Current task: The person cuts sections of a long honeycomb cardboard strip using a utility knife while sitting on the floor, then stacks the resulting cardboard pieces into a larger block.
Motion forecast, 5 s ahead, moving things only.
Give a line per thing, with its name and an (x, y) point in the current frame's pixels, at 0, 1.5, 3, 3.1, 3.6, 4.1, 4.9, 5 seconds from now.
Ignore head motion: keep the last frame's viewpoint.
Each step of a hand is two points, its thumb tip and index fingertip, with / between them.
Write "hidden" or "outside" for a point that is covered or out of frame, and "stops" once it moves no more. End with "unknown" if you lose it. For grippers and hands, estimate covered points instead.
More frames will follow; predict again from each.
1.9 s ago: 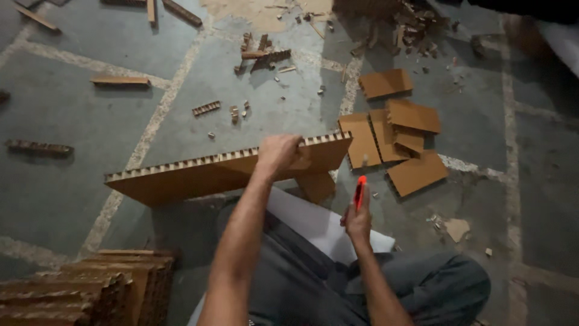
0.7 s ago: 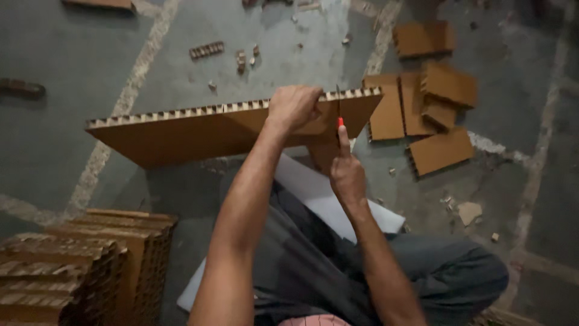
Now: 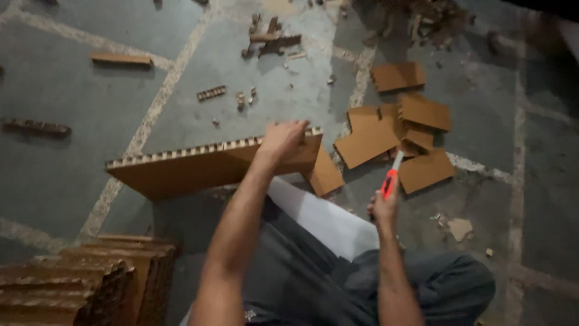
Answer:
orange utility knife: (390, 182) (332, 161) hidden hidden (350, 191) (375, 189) (340, 161) (340, 160)
honeycomb cardboard strip: (217, 168) (260, 165) (255, 165) (250, 164) (246, 164) (292, 165) stops
left hand: (304, 142)/(307, 125) (300, 152)/(297, 138) (304, 153)/(300, 141) (305, 152)/(300, 140) (258, 154)/(258, 142) (313, 153)/(311, 146) (310, 153)/(312, 142) (310, 151)/(311, 141)
right hand: (376, 192)/(389, 178) (331, 184)/(336, 157) (331, 217)/(326, 192) (330, 214)/(326, 190) (350, 201)/(355, 178) (365, 203)/(382, 182) (338, 186)/(344, 158) (337, 185)/(343, 157)

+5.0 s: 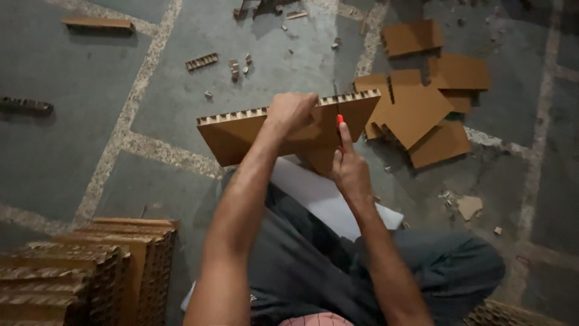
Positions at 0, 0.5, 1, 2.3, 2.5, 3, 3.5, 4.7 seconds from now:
orange utility knife: (341, 126) (364, 142) (384, 156) (339, 130) (337, 127) (325, 174) (382, 167) (329, 133)
honeycomb cardboard strip: (288, 129) (260, 130) (262, 132) (306, 125) (305, 128) (294, 134) (320, 134) (313, 129)
left hand: (308, 115)/(310, 104) (307, 111)/(305, 100) (307, 115)/(307, 105) (304, 115)/(302, 103) (303, 115)/(301, 106) (299, 113)/(296, 106) (319, 128)/(321, 115) (308, 118)/(308, 109)
right hand: (338, 153)/(345, 122) (332, 186)/(331, 159) (376, 169)/(392, 143) (335, 156)/(342, 126) (333, 154)/(339, 124) (327, 198)/(328, 169) (369, 184)/(390, 161) (328, 161)/(333, 132)

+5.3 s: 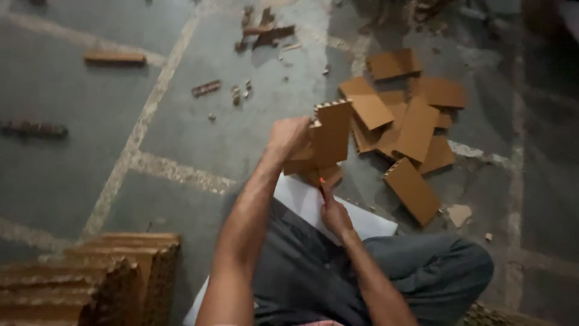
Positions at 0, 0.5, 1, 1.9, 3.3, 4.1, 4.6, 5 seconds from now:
orange utility knife: (323, 187) (336, 203) (341, 213) stops
honeycomb cardboard strip: (299, 156) (288, 143) (296, 148) (289, 106) (286, 101) (229, 94) (297, 104) (318, 127)
brown cardboard rectangle: (365, 102) (365, 102) (365, 102) (365, 102) (362, 101) (298, 128) (324, 129) (326, 136)
brown cardboard rectangle: (332, 132) (332, 132) (310, 99) (281, 70) (288, 56) (239, 75) (307, 82) (339, 110)
left hand: (307, 131)/(304, 126) (272, 136)/(261, 119) (279, 122)/(266, 117) (289, 92)/(273, 82) (292, 130)/(281, 105) (250, 126)/(226, 112) (301, 134)/(291, 113) (327, 155)/(312, 121)
right hand: (325, 206)/(325, 179) (342, 217)/(347, 210) (318, 147)/(337, 125) (307, 136)/(316, 116) (360, 115)/(370, 95) (297, 145)/(304, 136) (319, 152)/(334, 139) (350, 175)/(354, 168)

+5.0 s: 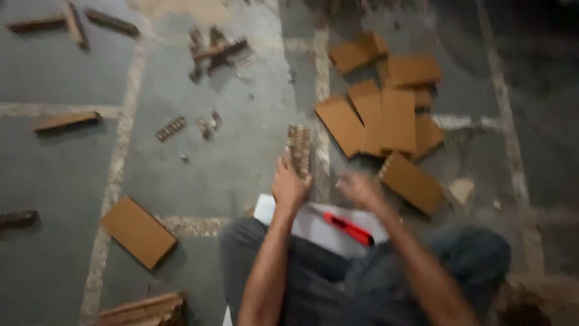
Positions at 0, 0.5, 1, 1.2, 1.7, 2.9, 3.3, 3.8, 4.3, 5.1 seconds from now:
honeycomb cardboard strip: (292, 152) (276, 152) (273, 152) (272, 148) (276, 143) (269, 135) (269, 135) (268, 143) (264, 143) (261, 144)
brown cardboard rectangle: (365, 98) (365, 98) (365, 98) (365, 98) (365, 98) (365, 98) (365, 98) (365, 98) (352, 114) (301, 152)
brown cardboard rectangle: (427, 136) (427, 136) (427, 136) (427, 136) (427, 136) (427, 136) (427, 136) (427, 136) (427, 136) (414, 135)
brown cardboard rectangle: (398, 120) (398, 120) (398, 120) (398, 120) (364, 123) (315, 130) (315, 131) (309, 144) (301, 148) (301, 148)
brown cardboard rectangle: (412, 184) (372, 190) (297, 165) (290, 155) (295, 151) (290, 138) (291, 137) (289, 145) hidden hidden
brown cardboard rectangle: (306, 152) (293, 153) (289, 153) (287, 149) (292, 144) (284, 134) (284, 134) (283, 142) hidden hidden
brown cardboard rectangle: (299, 152) (284, 153) (281, 153) (280, 149) (283, 144) (276, 135) (276, 135) (276, 143) hidden hidden
left hand: (311, 177)/(285, 148) (296, 174)/(274, 149) (298, 164)/(269, 149) (302, 167)/(270, 147) (308, 161)/(273, 144) (303, 152)/(268, 133) (303, 152)/(268, 135) (311, 150)/(277, 132) (309, 154)/(277, 134) (305, 155)/(274, 137)
right hand: (341, 186)/(343, 176) (384, 199)/(395, 171) (309, 171)/(315, 153) (319, 163)/(319, 153) (359, 137)/(386, 127) (313, 141)/(334, 116) (316, 134)/(331, 129) (311, 157)/(313, 155) (336, 139)/(369, 116) (402, 144)/(422, 153)

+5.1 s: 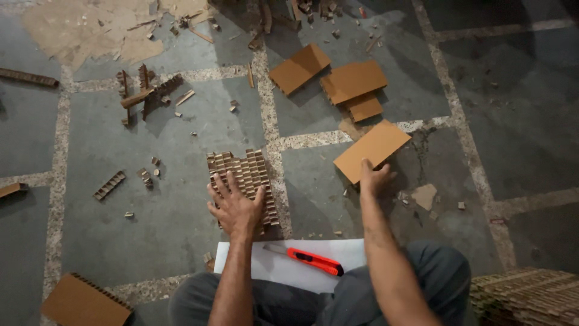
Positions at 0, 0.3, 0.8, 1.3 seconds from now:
brown cardboard rectangle: (372, 151) (360, 155) (309, 132) (369, 78)
brown cardboard rectangle: (354, 81) (354, 81) (354, 81) (344, 105)
right hand: (363, 161)/(384, 167) (356, 164)/(369, 166) (327, 158)/(326, 126) (377, 93)/(390, 88)

